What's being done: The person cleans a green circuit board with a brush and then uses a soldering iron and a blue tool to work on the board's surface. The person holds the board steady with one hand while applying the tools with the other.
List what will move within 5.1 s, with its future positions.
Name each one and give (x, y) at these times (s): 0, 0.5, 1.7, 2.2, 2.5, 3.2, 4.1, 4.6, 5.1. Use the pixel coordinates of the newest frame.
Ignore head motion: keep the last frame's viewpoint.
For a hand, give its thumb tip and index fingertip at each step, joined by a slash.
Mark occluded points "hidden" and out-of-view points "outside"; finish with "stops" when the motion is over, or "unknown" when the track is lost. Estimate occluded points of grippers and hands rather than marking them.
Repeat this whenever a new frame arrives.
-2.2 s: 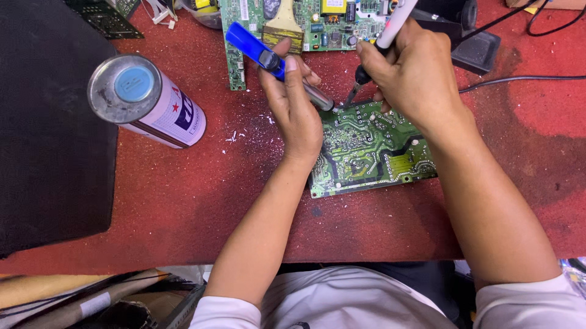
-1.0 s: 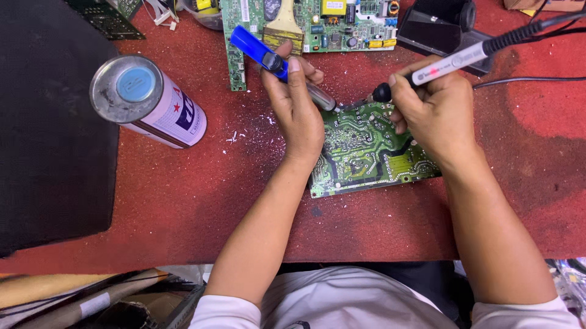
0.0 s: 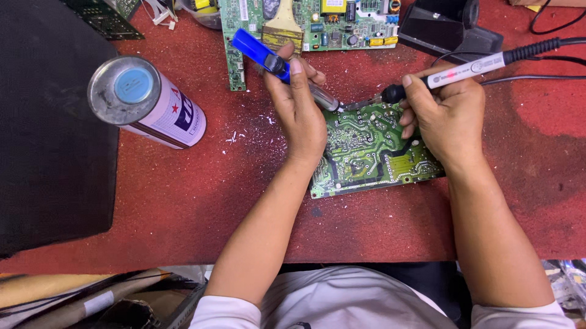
blue and silver desoldering pump: (285, 70) (315, 67) (226, 62) (253, 79) (254, 84) (282, 68) stops
white and black soldering iron: (435, 80) (468, 74) (447, 84) (413, 100) (370, 121) (440, 91) (439, 96) (439, 97) (434, 101)
left hand: (292, 68)/(290, 49) (334, 72)/(333, 49) (202, 57)/(227, 37) (219, 60)/(238, 53) (214, 64)/(233, 54) (266, 65)/(283, 45) (273, 67)/(288, 47) stops
right hand: (405, 76)/(406, 91) (443, 65)/(441, 74) (420, 77)/(419, 86) (385, 97)/(384, 75) (339, 127)/(346, 95) (421, 83)/(417, 88) (418, 86)/(415, 93) (419, 87)/(416, 94) (411, 90)/(411, 97)

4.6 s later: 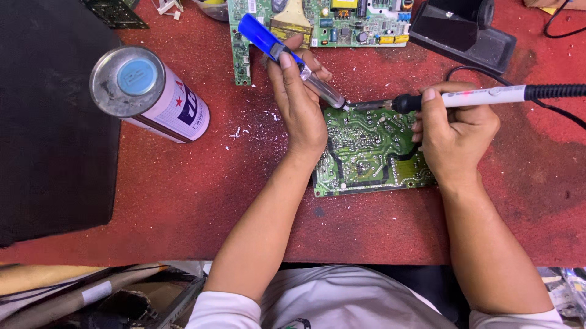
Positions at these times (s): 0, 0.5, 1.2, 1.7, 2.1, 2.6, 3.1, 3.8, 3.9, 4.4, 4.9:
white and black soldering iron: (451, 100) (445, 103) (451, 121) (454, 125) (453, 124) (452, 124) (450, 123) (452, 116) (452, 115) stops
left hand: (281, 62)/(297, 42) (283, 62)/(298, 41) (284, 62)/(299, 43) (287, 61)/(301, 44) (287, 60)/(301, 42) (288, 62)/(302, 43) (285, 61)/(298, 40) (294, 60)/(300, 40) (295, 62)/(301, 39) (302, 63)/(307, 39) (304, 63)/(312, 41)
right hand: (430, 88)/(426, 95) (422, 91)/(422, 98) (432, 108)/(429, 110) (441, 110)/(433, 110) (438, 110)/(434, 112) (434, 110)/(432, 111) (430, 110)/(429, 111) (428, 108)/(433, 103) (429, 107)/(435, 104) (425, 102)/(429, 108) (424, 104)/(428, 103)

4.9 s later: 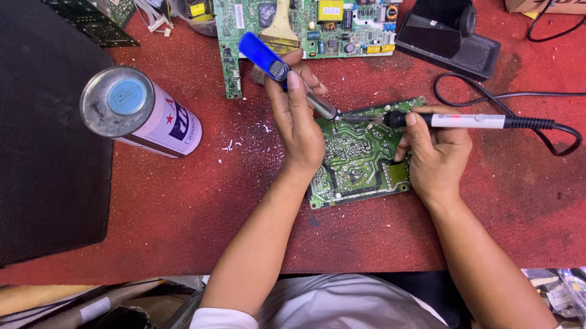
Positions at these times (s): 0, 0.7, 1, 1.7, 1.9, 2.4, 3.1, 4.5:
right hand: (411, 114)/(415, 112) (414, 111)/(423, 107) (425, 108)/(429, 108) (419, 110)/(421, 111) (419, 111)/(423, 111) (419, 111)/(422, 112) (420, 112)/(424, 111) (409, 117)/(418, 115)

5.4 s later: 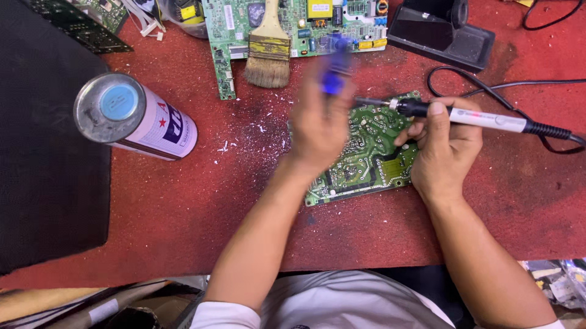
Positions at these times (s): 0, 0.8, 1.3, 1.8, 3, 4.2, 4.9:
blue and silver desoldering pump: (334, 78) (198, 78) (225, 76) (246, 74) (258, 72) (265, 75) (311, 46)
white and black soldering iron: (455, 115) (424, 121) (412, 129) (415, 127) (480, 104) (461, 110) (458, 108)
left hand: (343, 87)/(341, 62) (187, 71)/(192, 52) (210, 74)/(235, 56) (236, 68)/(257, 57) (255, 72)/(279, 62) (263, 79)/(277, 54) (311, 43)/(315, 21)
right hand: (438, 104)/(441, 104) (403, 114)/(407, 112) (387, 124)/(397, 118) (395, 120)/(401, 116) (466, 92)/(466, 96) (433, 98)/(443, 103) (428, 98)/(438, 106)

